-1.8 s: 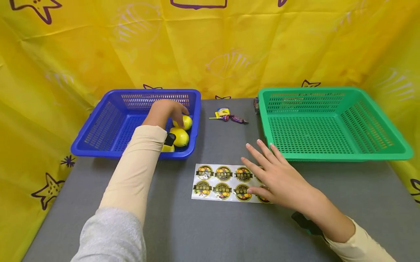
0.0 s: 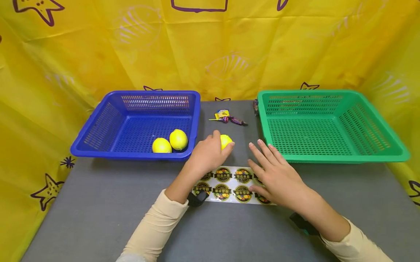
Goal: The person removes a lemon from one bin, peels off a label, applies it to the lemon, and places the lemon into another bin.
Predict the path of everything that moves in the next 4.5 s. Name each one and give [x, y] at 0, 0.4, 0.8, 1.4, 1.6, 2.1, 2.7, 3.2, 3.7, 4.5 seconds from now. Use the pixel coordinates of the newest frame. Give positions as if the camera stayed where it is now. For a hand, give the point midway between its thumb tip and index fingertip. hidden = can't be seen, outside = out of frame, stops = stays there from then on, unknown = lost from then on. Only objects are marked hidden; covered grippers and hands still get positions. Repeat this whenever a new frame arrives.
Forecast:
yellow lemon: [224, 143] [221, 151] [224, 152] [233, 153] [233, 153] [233, 153] [233, 153] [231, 155] stops
round black and gold sticker: [207, 175] [207, 175] [207, 175] [207, 175] [207, 175] [212, 176] [225, 161] [230, 146] [231, 149] [232, 150]
left hand: [223, 143] [221, 145] [222, 145] [210, 177] [209, 179] [209, 180] [222, 154] [224, 138] [227, 142] [232, 146]
right hand: [248, 177] [250, 176] [244, 184] [250, 189] [253, 190] [254, 191] [248, 184] [232, 153] [230, 154] [234, 154]

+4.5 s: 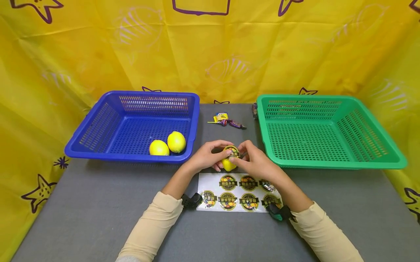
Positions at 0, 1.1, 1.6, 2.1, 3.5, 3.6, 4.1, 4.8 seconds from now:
yellow lemon: [230, 159] [229, 159] [230, 161] [229, 160] [277, 116] [275, 120] [271, 122] [273, 124]
round black and gold sticker: [231, 153] [230, 155] [229, 157] [228, 157] [273, 111] [271, 116] [269, 117] [271, 119]
left hand: [230, 149] [226, 150] [226, 153] [223, 153] [225, 160] [224, 160] [225, 160] [227, 162]
right hand: [232, 157] [234, 153] [234, 158] [231, 156] [273, 114] [271, 119] [268, 119] [273, 121]

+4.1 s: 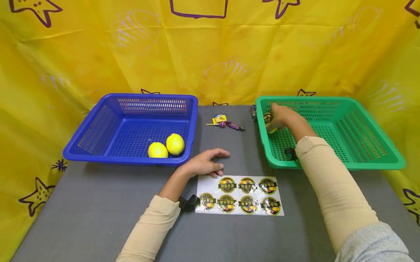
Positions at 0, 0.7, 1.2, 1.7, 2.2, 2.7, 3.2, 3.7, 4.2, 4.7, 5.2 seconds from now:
yellow lemon: [175, 144] [175, 144] [175, 144] [175, 144] [175, 144] [175, 144] [175, 144] [175, 144] [176, 146] [177, 137] [178, 123]
left hand: [224, 162] [227, 164] [227, 166] [228, 167] [227, 167] [228, 167] [220, 146] [174, 136] [175, 147] [176, 138] [182, 123]
right hand: [268, 120] [272, 123] [271, 128] [272, 129] [278, 124] [270, 130] [250, 151] [249, 154] [247, 156] stops

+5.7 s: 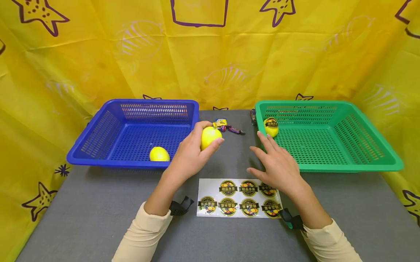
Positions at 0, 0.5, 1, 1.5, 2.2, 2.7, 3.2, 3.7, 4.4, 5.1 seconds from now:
yellow lemon: [211, 138] [224, 155] stops
round black and gold sticker: [228, 188] [228, 188] [228, 188] [228, 188] [228, 188] [228, 188] [229, 188] [228, 164] [226, 151] [226, 152]
left hand: [214, 133] [224, 155] [226, 155] [225, 155] [223, 189] [226, 190] [226, 189] [225, 158] [221, 146] [221, 148]
right hand: [248, 160] [248, 160] [248, 160] [249, 159] [241, 198] [243, 199] [242, 199] [238, 183] [221, 156] [220, 158]

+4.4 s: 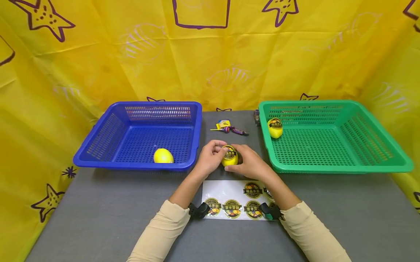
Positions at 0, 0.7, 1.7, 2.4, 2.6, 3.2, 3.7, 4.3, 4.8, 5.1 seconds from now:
yellow lemon: [230, 157] [229, 158] [232, 159] [231, 159] [231, 159] [231, 155] [231, 158] [252, 139] [297, 113] [295, 126]
round black and gold sticker: [230, 152] [229, 153] [232, 156] [230, 154] [230, 154] [231, 150] [232, 157] [255, 138] [297, 107] [291, 123]
left hand: [224, 147] [224, 149] [228, 152] [225, 151] [225, 153] [223, 155] [222, 156] stops
right hand: [225, 157] [224, 159] [230, 151] [233, 150] [233, 150] [230, 148] [224, 158] [247, 137] [293, 109] [290, 123]

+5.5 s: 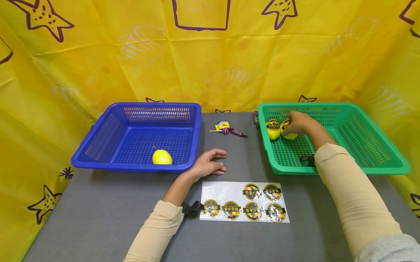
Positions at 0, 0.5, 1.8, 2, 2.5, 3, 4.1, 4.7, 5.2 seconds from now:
yellow lemon: [162, 157] [162, 157] [162, 157] [162, 157] [164, 157] [165, 156] [200, 139] [226, 157] [228, 159]
left hand: [223, 160] [223, 160] [200, 141] [165, 139] [163, 152] [166, 155] [205, 138] [228, 156] [228, 156]
right hand: [286, 127] [285, 127] [256, 152] [256, 154] stops

